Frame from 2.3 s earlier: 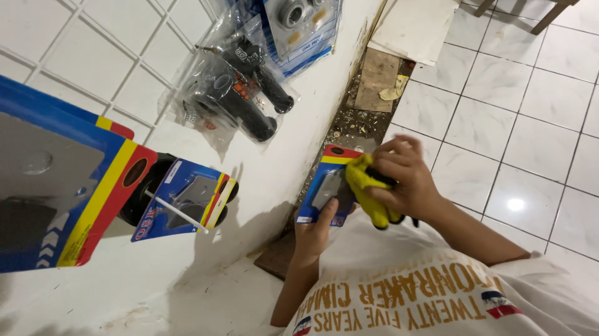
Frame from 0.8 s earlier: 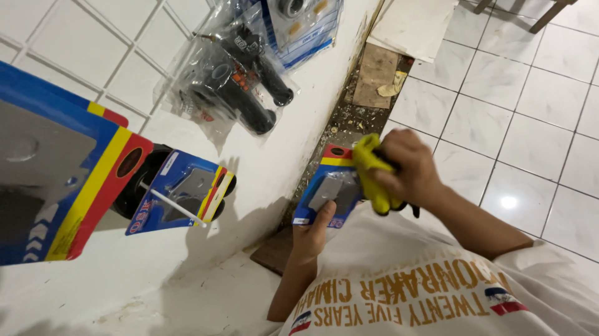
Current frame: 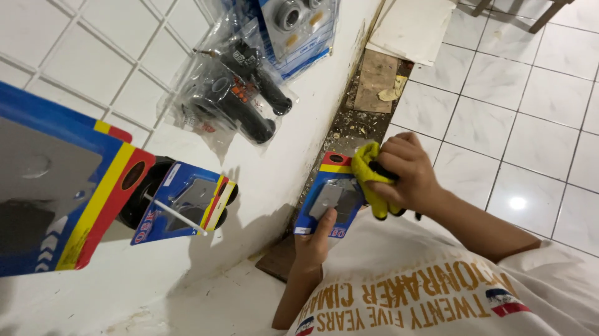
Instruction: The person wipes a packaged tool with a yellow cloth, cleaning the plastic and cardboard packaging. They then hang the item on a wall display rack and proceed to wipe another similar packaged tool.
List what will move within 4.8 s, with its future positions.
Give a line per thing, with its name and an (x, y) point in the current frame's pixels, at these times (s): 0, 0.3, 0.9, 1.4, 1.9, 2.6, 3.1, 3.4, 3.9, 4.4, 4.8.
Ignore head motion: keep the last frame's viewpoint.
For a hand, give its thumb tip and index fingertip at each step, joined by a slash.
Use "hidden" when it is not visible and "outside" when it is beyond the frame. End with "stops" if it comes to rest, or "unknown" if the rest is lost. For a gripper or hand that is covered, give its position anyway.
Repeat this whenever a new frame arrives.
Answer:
blue brake pad blister pack: (330, 195) (340, 196) (327, 195) (341, 212) (344, 225) (354, 237) (358, 239) (360, 242) (355, 238) (367, 242) (356, 233)
yellow cloth with black trim: (374, 180) (374, 188) (369, 198) (376, 200) (385, 200) (389, 207) (383, 209) (368, 211) (388, 210) (342, 211) (372, 202)
left hand: (331, 214)/(328, 198) (341, 219)/(342, 211) (325, 211)/(326, 202) (334, 218)/(339, 208) (338, 228)/(344, 224) (347, 233)/(352, 215) (348, 235)/(355, 215) (346, 236)/(350, 224) (345, 233)/(349, 209) (356, 238)/(363, 217) (343, 227)/(349, 211)
right hand: (371, 185)/(381, 167) (373, 193)/(384, 178) (366, 203)/(378, 189) (366, 201)/(372, 186) (373, 198)/(364, 179) (374, 217)/(368, 201) (362, 223)/(361, 207) (346, 224)/(345, 208) (368, 224)/(366, 208) (327, 226)/(324, 208) (357, 216)/(357, 197)

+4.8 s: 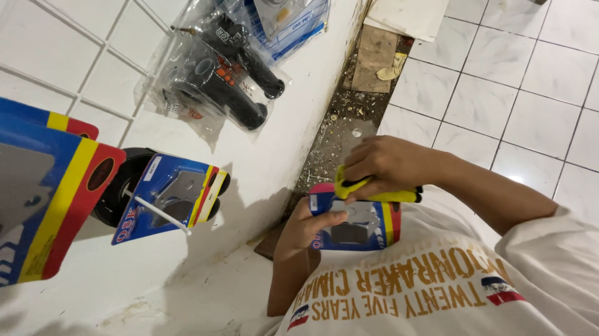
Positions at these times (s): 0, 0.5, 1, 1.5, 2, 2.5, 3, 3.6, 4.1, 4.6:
blue brake pad blister pack: (355, 221) (329, 187) (336, 190) (321, 185) (325, 186) (338, 193) (338, 191) (325, 184) (323, 173) (327, 176)
yellow cloth with black trim: (370, 190) (390, 161) (362, 171) (362, 171) (364, 171) (369, 177) (365, 170) (364, 164) (359, 166) (364, 157)
left hand: (341, 216)/(348, 199) (318, 195)/(322, 190) (329, 199)/(334, 199) (314, 191)/(317, 185) (319, 192)/(323, 186) (332, 198)/(335, 202) (332, 197)/(336, 204) (318, 191)/(320, 183) (323, 194)/(320, 178) (321, 191)/(326, 171)
right hand: (354, 205)/(354, 185) (378, 157)/(381, 138) (350, 170)/(362, 160) (352, 178)/(365, 168) (354, 177)/(368, 166) (355, 178)/(358, 160) (348, 169)/(359, 156) (352, 156)/(360, 147) (352, 170)/(367, 162) (354, 151)/(374, 148)

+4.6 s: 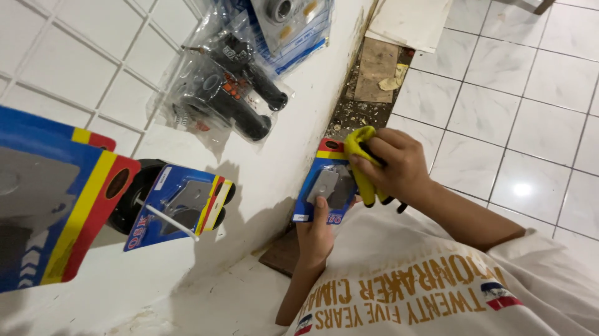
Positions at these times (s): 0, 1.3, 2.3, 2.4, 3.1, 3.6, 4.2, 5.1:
blue brake pad blister pack: (328, 183) (326, 180) (320, 176) (318, 178) (320, 176) (320, 176) (319, 175) (316, 173)
yellow cloth with black trim: (364, 164) (355, 178) (356, 174) (349, 193) (356, 188) (360, 172) (354, 191) (344, 204)
left hand: (322, 197)/(327, 178) (298, 205)/(325, 175) (288, 193)/(309, 169) (283, 192)/(305, 167) (286, 190)/(307, 168) (289, 191)/(312, 167) (289, 191)/(309, 165) (298, 195)/(309, 174)
right hand: (354, 159)/(374, 156) (349, 182)/(364, 169) (353, 180)/(366, 169) (348, 208)/(361, 193) (357, 200)/(364, 185) (357, 182)/(365, 170) (351, 204)/(351, 190) (344, 220)/(343, 200)

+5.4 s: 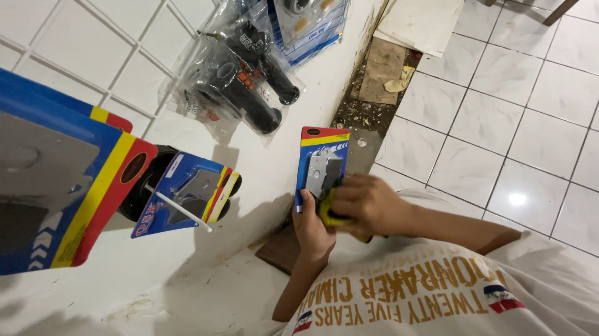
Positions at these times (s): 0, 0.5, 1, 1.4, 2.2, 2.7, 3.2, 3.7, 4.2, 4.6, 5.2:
blue brake pad blister pack: (322, 171) (325, 173) (329, 175) (331, 179) (329, 180) (333, 177) (320, 173) (332, 176) (335, 178) stops
yellow cloth with black trim: (337, 212) (334, 200) (342, 189) (361, 170) (375, 186) (377, 195) (357, 169) (372, 162) (389, 142) (392, 137) (389, 147)
left hand: (303, 193)/(313, 177) (305, 193)/(318, 179) (305, 194)/(313, 174) (312, 195)/(323, 177) (307, 197)/(319, 184) (311, 195)/(325, 182) (295, 190)/(308, 167) (310, 193)/(318, 177) (314, 190)/(331, 182) (314, 189)/(329, 179) (325, 193)/(338, 179)
right hand: (335, 231)/(340, 212) (336, 220)/(341, 203) (338, 203)/(348, 193) (356, 176)/(362, 160) (364, 172)/(368, 162) (362, 178)/(358, 170) (356, 186)/(360, 166) (371, 178)/(362, 161) (373, 173)/(362, 168) (377, 175)/(358, 167) (378, 178)/(360, 177)

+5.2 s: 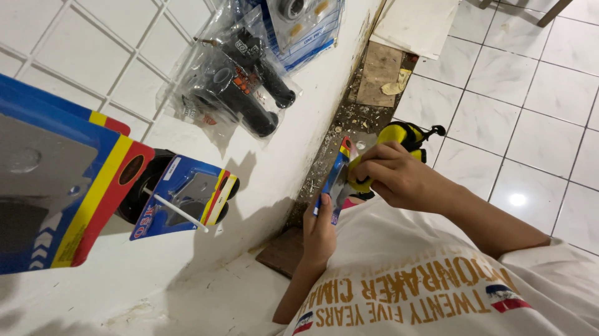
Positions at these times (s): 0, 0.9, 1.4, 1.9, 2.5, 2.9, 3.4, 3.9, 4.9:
yellow cloth with black trim: (387, 149) (392, 152) (386, 157) (375, 166) (347, 188) (353, 178) (348, 196) (349, 197) (343, 204)
left hand: (323, 195)/(337, 181) (332, 197)/(342, 184) (332, 196)/(342, 180) (323, 199)/(331, 189) (310, 201)/(319, 168) (313, 207)/(326, 175) (327, 201)/(334, 167) (323, 203)/(335, 171) (311, 198)/(325, 169)
right hand: (376, 180)/(358, 179) (375, 179)/(361, 176) (375, 183)/(361, 176) (377, 175)/(387, 163) (345, 195)/(337, 179) (353, 181)/(344, 169) (354, 202)/(340, 194) (358, 201)/(339, 189) (356, 208)/(334, 198)

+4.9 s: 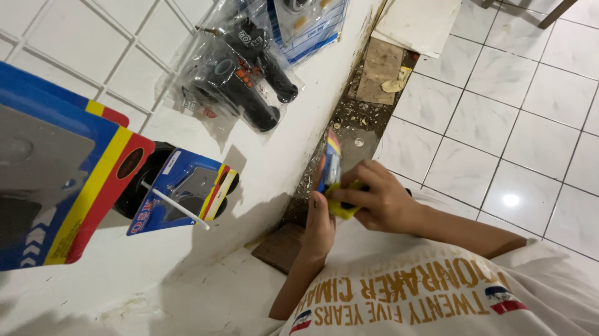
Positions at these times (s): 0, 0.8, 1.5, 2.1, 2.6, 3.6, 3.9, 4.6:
left hand: (311, 193)/(325, 164) (324, 199)/(318, 173) (303, 205)/(312, 162) (300, 201)/(308, 161) (295, 196)/(316, 163) (291, 196)/(312, 164) (291, 195)/(318, 166) (293, 195)/(325, 171)
right hand: (357, 204)/(335, 194) (358, 212)/(333, 199) (349, 212)/(330, 190) (354, 216)/(329, 199) (353, 208)/(332, 193) (353, 207)/(334, 190) (354, 206)/(335, 190) (349, 208)/(333, 192)

